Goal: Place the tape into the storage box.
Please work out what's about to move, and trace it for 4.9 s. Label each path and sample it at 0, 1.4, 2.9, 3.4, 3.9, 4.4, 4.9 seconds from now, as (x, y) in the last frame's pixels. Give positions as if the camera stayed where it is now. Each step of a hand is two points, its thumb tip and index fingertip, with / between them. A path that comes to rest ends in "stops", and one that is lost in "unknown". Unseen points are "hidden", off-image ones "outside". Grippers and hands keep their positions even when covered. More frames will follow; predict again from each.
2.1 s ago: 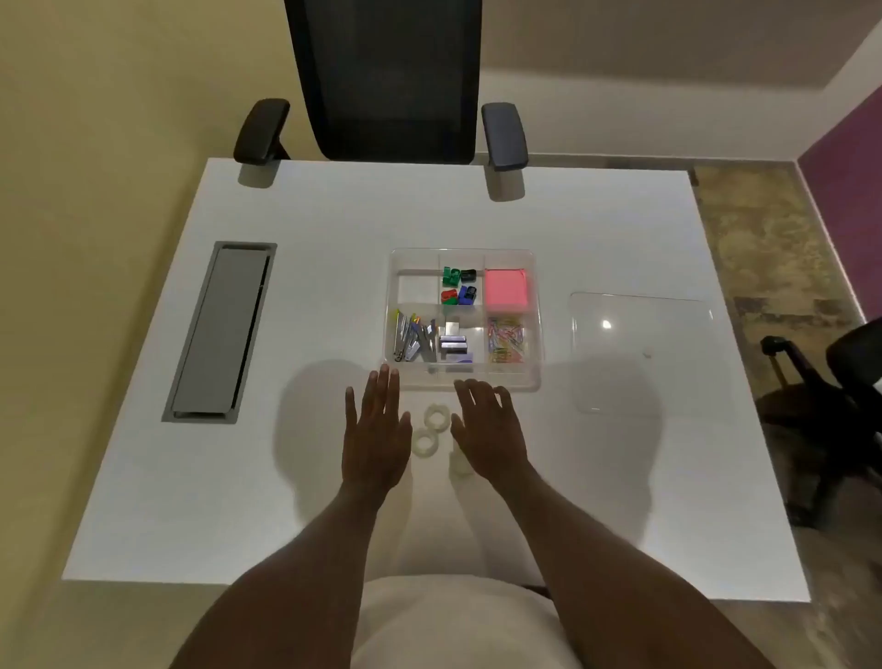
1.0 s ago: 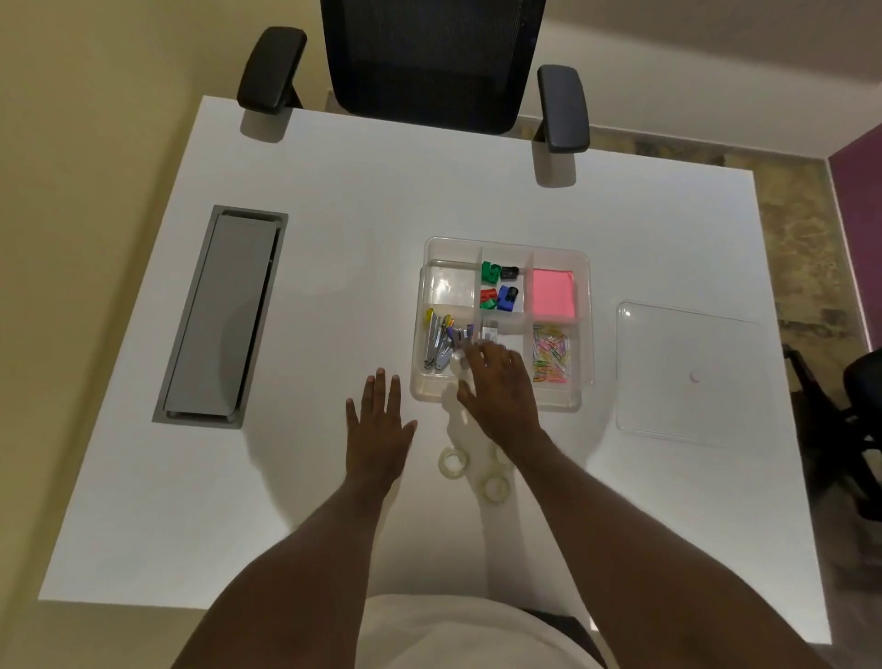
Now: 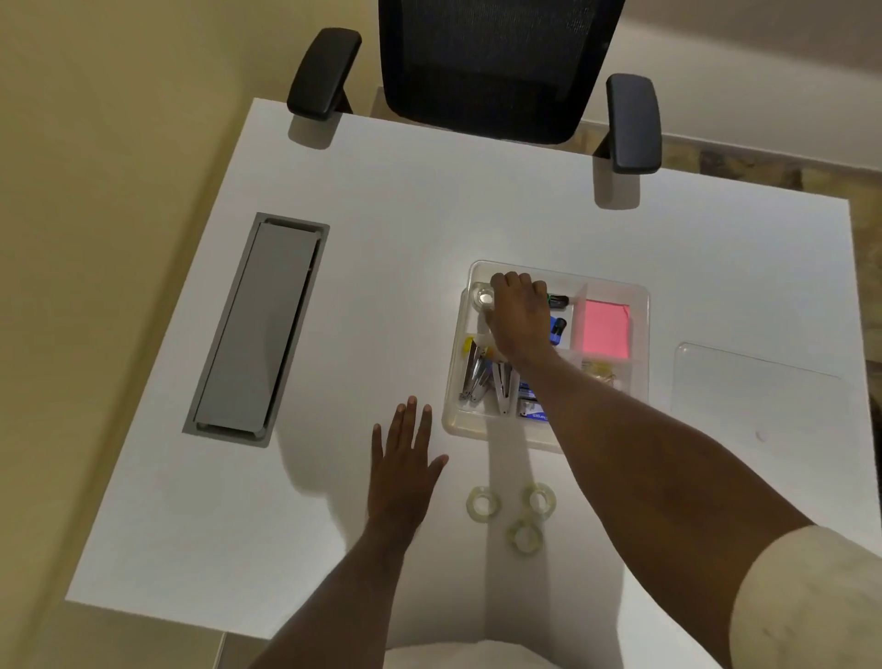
clear tape roll: (482, 503) (474, 453) (495, 310) stops
clear tape roll: (537, 501) (537, 501) (537, 501) (539, 502) (523, 479) (512, 344) (482, 321)
right hand: (497, 311)/(500, 296) (473, 478)/(480, 435) (517, 390)/(517, 372) (550, 524)/(539, 482) (520, 505)/(524, 466) (503, 364)/(516, 329) (474, 313)/(503, 291)

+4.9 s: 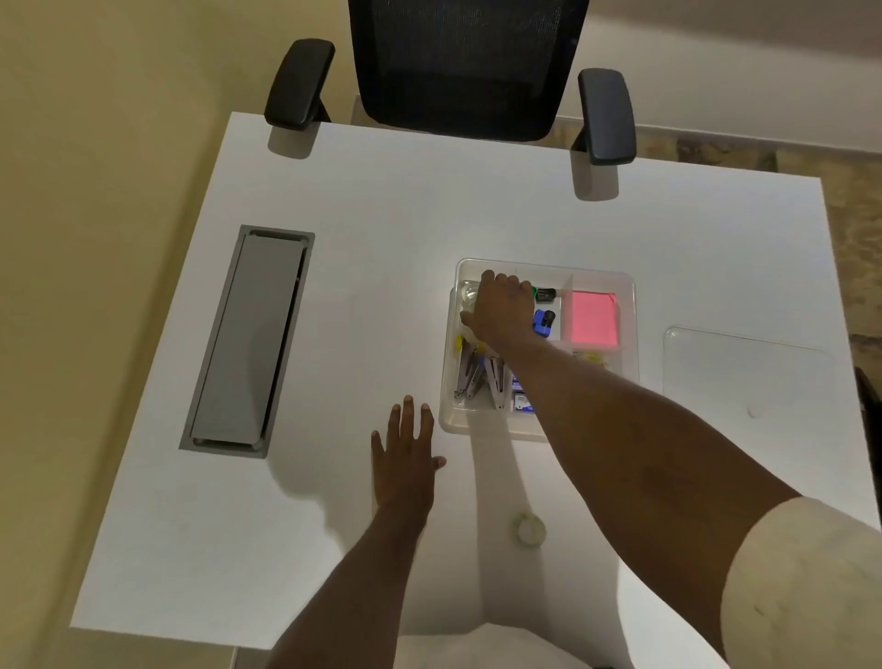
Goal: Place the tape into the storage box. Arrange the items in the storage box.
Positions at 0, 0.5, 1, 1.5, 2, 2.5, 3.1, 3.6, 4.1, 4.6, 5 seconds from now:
clear tape roll: (529, 528) (529, 528) (529, 528) (529, 528) (515, 515) (514, 388) (504, 302) (493, 297) (501, 296) stops
left hand: (443, 455)/(421, 402) (442, 456)/(421, 403) (443, 457)/(423, 404) (442, 462)/(423, 406) (443, 462)/(424, 407) (443, 461)/(423, 406) (442, 458)/(422, 404) (443, 457)/(423, 403) (446, 462)/(425, 405) (432, 406)/(429, 371) (481, 342)/(484, 302)
right hand: (463, 310)/(490, 287) (482, 315)/(498, 295) (504, 418)/(505, 399) (519, 554)/(514, 496) (520, 530)/(513, 495) (511, 399)/(515, 365) (497, 314)/(506, 289) (510, 301)/(499, 282) (537, 342)/(525, 317) (554, 379)/(540, 342) (539, 343)/(533, 320)

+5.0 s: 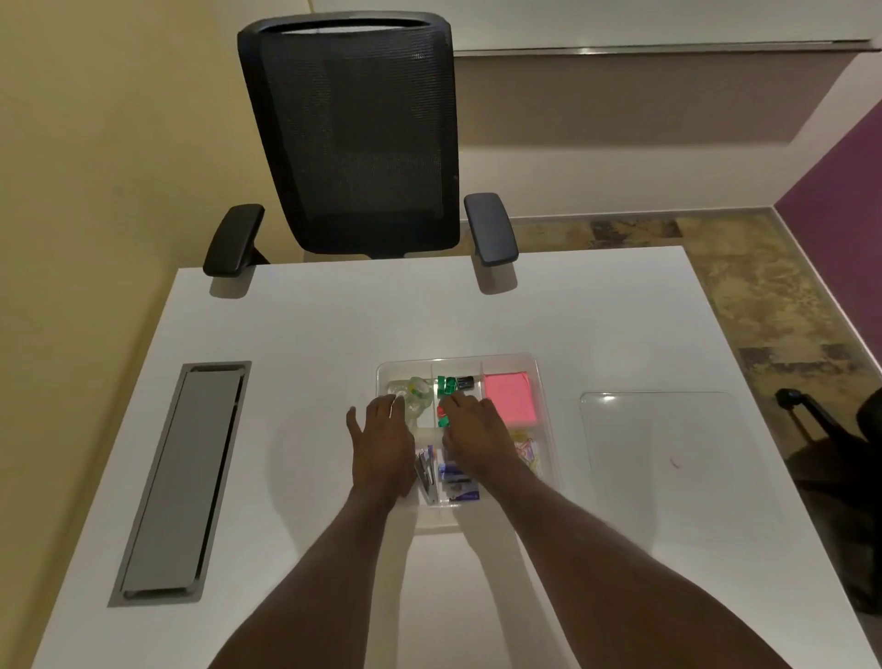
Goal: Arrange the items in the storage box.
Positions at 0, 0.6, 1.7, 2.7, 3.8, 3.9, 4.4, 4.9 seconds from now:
left hand: (402, 438)/(400, 400) (417, 420)/(399, 394) (423, 411)/(405, 374) (422, 421)/(406, 380) (403, 415)/(391, 398) (403, 415)/(390, 402) (398, 416)/(387, 402) (397, 400)/(396, 394)
right hand: (452, 431)/(444, 410) (429, 414)/(420, 388) (427, 434)/(419, 391) (427, 424)/(422, 380) (428, 425)/(432, 421) (428, 425)/(430, 421) (436, 419)/(429, 403) (432, 395)/(427, 386)

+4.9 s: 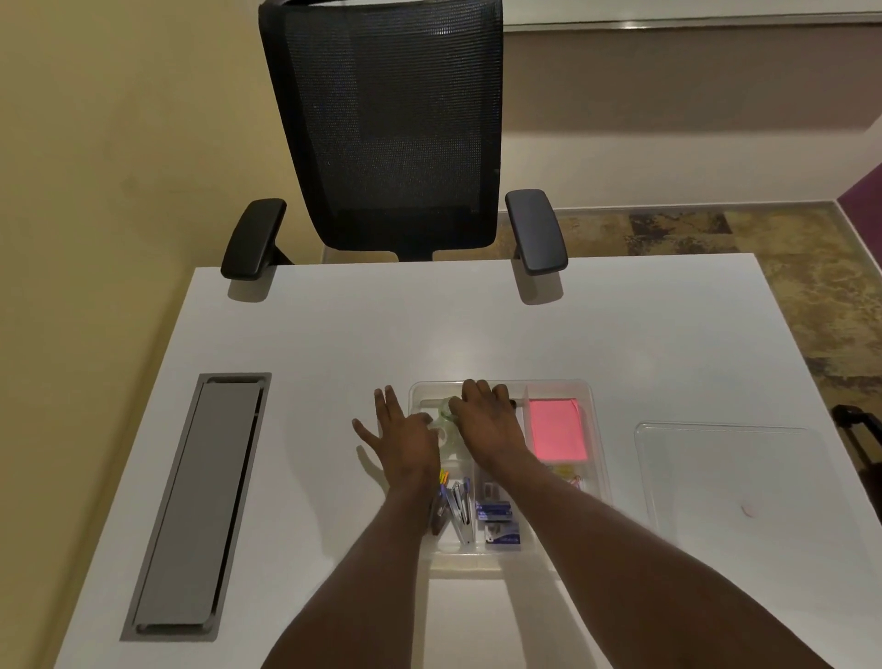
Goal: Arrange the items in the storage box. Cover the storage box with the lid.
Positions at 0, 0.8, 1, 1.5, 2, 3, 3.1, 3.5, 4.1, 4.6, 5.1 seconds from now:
left hand: (430, 427)/(428, 418) (447, 432)/(437, 430) (442, 426)/(437, 422) (448, 421)/(441, 420) (448, 417)/(439, 414) (440, 454)/(433, 436) (442, 467)/(432, 441) (461, 517)/(441, 481) (547, 605)/(535, 552) (679, 574)/(664, 531) (692, 518)/(662, 476)
right hand: (469, 423)/(463, 412) (469, 431)/(463, 414) (468, 433)/(467, 413) (469, 444)/(465, 425) (464, 462)/(469, 463) (473, 471)/(479, 445) (479, 474)/(483, 449) (515, 541)/(520, 519) (630, 613)/(634, 582) (790, 571)/(790, 543) (830, 503)/(847, 481)

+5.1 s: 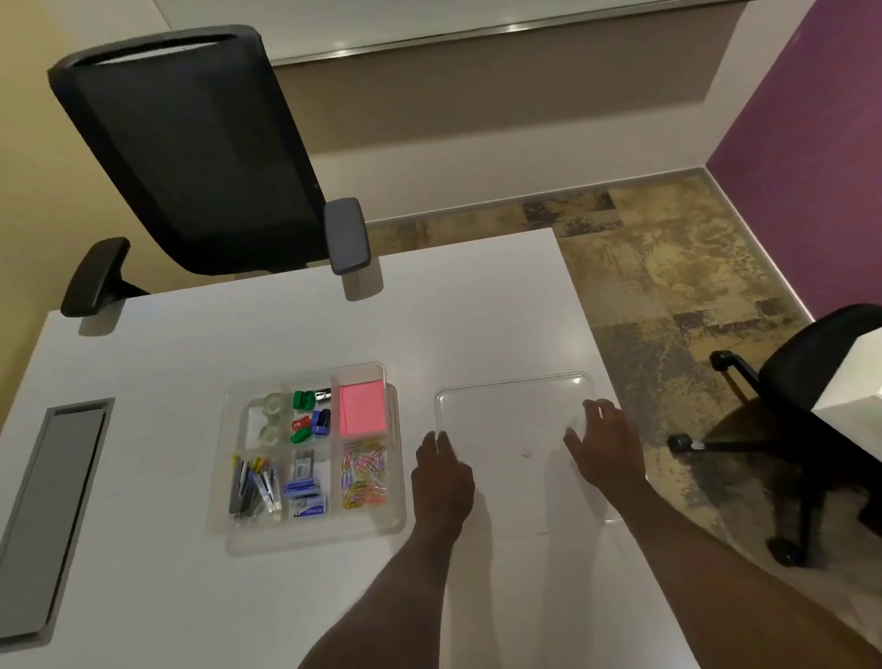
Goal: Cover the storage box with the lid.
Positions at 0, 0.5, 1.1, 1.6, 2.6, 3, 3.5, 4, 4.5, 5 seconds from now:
clear plastic lid: (525, 452) (521, 456) (452, 412) (267, 418) (220, 466) (251, 450) (257, 448) (246, 441) (248, 438) (238, 437)
left hand: (456, 462)/(440, 432) (455, 460)/(436, 449) (344, 431)/(339, 397) (154, 436)/(158, 421) (159, 462)/(157, 456) (202, 457)/(200, 453) (216, 458)/(215, 457) (237, 409)/(223, 384) (258, 405)/(238, 378) (308, 406)/(295, 367)
right hand: (572, 432)/(591, 411) (575, 433)/(596, 417) (552, 395)/(546, 392) (411, 377)/(407, 371) (357, 423)/(364, 422) (372, 419)/(375, 419) (382, 423)/(386, 422) (341, 394)/(364, 367) (335, 398)/(352, 361) (340, 401)/(352, 363)

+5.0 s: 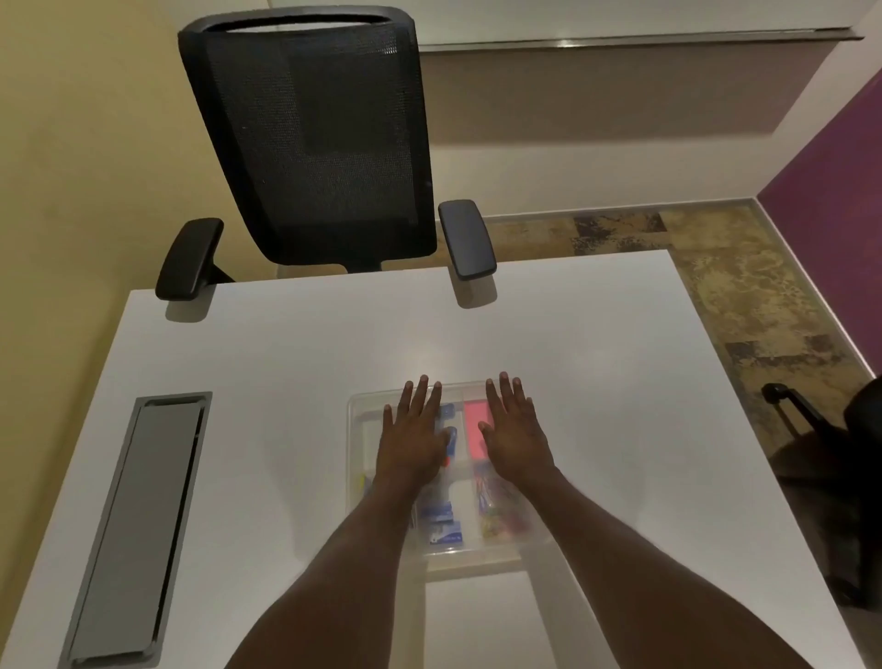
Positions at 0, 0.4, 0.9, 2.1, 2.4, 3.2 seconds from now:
clear plastic lid: (442, 462) (452, 464) (450, 466) (439, 536) stops
left hand: (450, 422)/(434, 378) (457, 426)/(438, 384) (439, 450)/(423, 411) (449, 537)/(426, 479) (448, 578)/(428, 511) (427, 512)/(426, 463)
right hand: (481, 419)/(494, 379) (496, 479)/(509, 446) (496, 486)/(510, 449) (450, 544)/(463, 488) (442, 608)/(449, 539) (456, 538)/(447, 493)

